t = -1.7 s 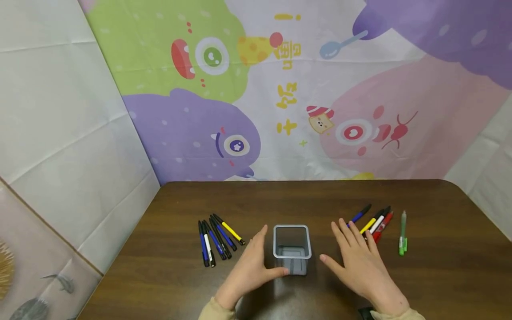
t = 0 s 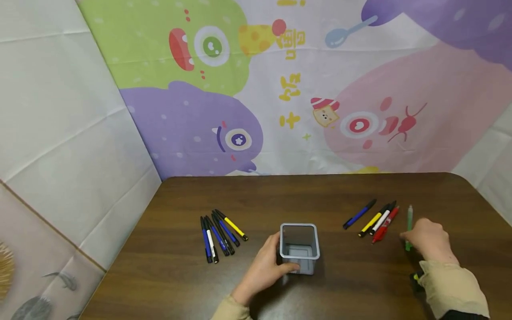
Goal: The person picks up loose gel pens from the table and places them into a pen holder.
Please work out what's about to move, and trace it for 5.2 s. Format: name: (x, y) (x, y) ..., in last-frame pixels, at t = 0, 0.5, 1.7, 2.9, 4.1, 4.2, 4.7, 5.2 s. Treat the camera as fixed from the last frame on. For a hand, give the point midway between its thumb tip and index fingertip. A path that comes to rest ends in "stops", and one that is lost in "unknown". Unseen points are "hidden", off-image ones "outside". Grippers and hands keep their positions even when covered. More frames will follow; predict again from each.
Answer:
green gel pen: (410, 227) (408, 226) (417, 221) (395, 186) (322, 221) (319, 226) (314, 234) (313, 237)
right hand: (397, 234) (396, 236) (411, 229) (406, 178) (330, 200) (326, 204) (315, 214) (312, 218)

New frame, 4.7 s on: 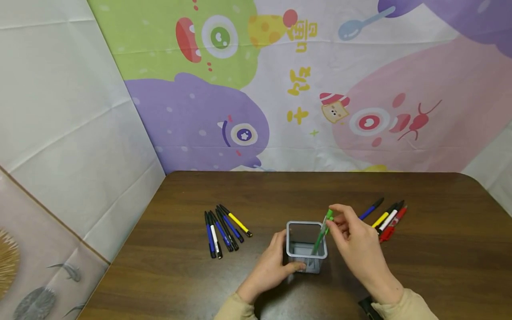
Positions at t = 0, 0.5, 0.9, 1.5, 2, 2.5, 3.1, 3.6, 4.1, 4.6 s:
right hand: (323, 213) (319, 216) (314, 219) (314, 218) (322, 216) (363, 219) (377, 235) (375, 236) stops

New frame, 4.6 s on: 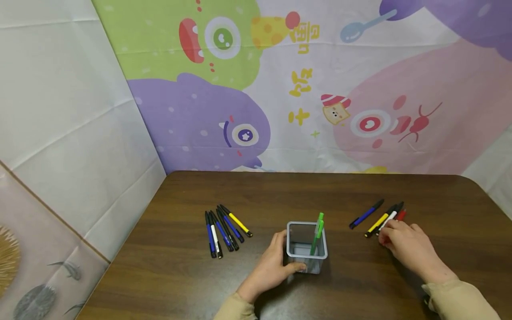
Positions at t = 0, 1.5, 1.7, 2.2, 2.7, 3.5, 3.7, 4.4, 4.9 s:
red gel pen: (399, 219) (374, 200) (369, 197) (356, 193) (345, 195) (321, 219) (318, 225) (312, 234) (310, 238)
right hand: (374, 239) (370, 196) (365, 192) (357, 181) (349, 180) (323, 196) (319, 200) (309, 213) (307, 218)

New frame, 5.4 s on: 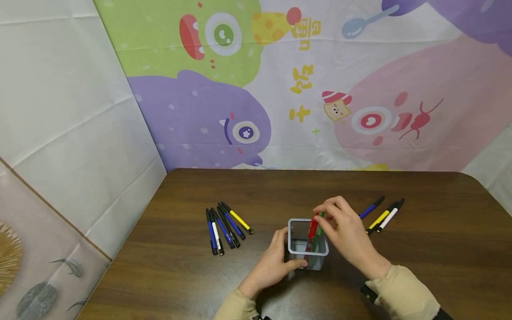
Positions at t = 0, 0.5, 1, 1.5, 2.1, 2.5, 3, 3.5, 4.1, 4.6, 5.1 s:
white pen with black grip: (390, 216) (390, 216) (390, 216) (390, 216) (393, 211) (392, 209) (390, 208) (391, 208) hidden hidden (380, 223)
right hand: (310, 214) (311, 210) (316, 205) (376, 207) (374, 225) (369, 226) (367, 227) (364, 226) (369, 214) (371, 206) (362, 200)

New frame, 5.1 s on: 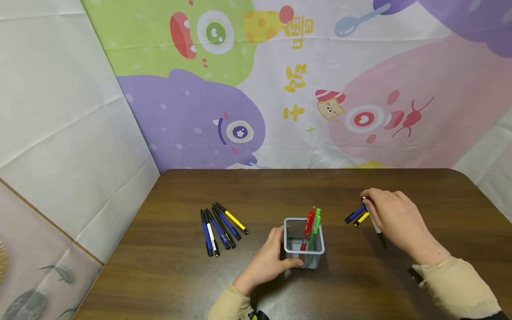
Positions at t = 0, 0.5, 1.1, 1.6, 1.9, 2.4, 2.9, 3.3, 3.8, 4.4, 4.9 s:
white pen with black grip: (374, 221) (356, 214) (344, 207) (328, 209) (320, 211) (311, 222) (304, 233) stops
right hand: (356, 198) (348, 184) (342, 176) (329, 181) (321, 187) (309, 198) (299, 214) (298, 216) (299, 216) (301, 211) (302, 210)

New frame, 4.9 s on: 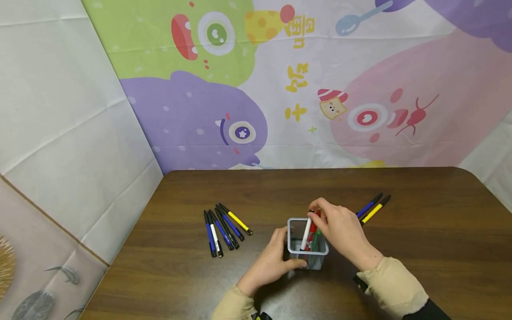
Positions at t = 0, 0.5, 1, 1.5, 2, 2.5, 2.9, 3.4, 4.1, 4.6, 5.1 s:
right hand: (305, 210) (306, 211) (320, 201) (345, 201) (351, 215) (351, 221) (349, 222) (349, 227) (348, 229) (348, 228) (345, 223)

